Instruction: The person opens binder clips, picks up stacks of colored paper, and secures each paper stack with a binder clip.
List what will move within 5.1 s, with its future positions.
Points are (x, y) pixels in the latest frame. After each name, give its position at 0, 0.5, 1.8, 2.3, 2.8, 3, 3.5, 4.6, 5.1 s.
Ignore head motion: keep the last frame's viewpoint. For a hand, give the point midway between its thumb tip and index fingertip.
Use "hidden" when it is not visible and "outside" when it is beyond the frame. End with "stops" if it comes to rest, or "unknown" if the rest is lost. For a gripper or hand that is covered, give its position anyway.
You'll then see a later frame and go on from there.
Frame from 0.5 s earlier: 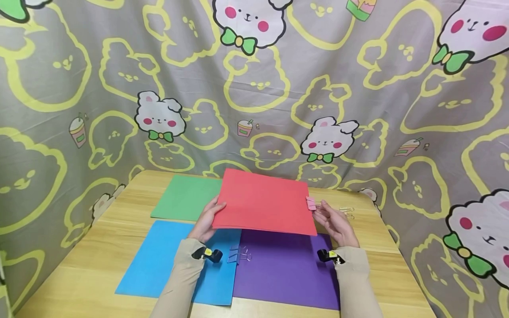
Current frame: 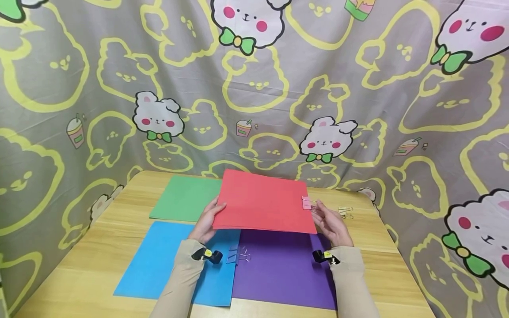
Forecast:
red paper stack: (265, 201) (264, 202) (263, 202) (264, 202) (263, 202) (262, 203) (263, 205) (273, 209) (273, 209)
left hand: (224, 199) (225, 199) (223, 199) (222, 199) (222, 198) (222, 199) (223, 199) (230, 205) (233, 206)
right hand: (318, 204) (317, 204) (314, 206) (315, 205) (314, 205) (313, 204) (307, 206) (315, 207) (317, 206)

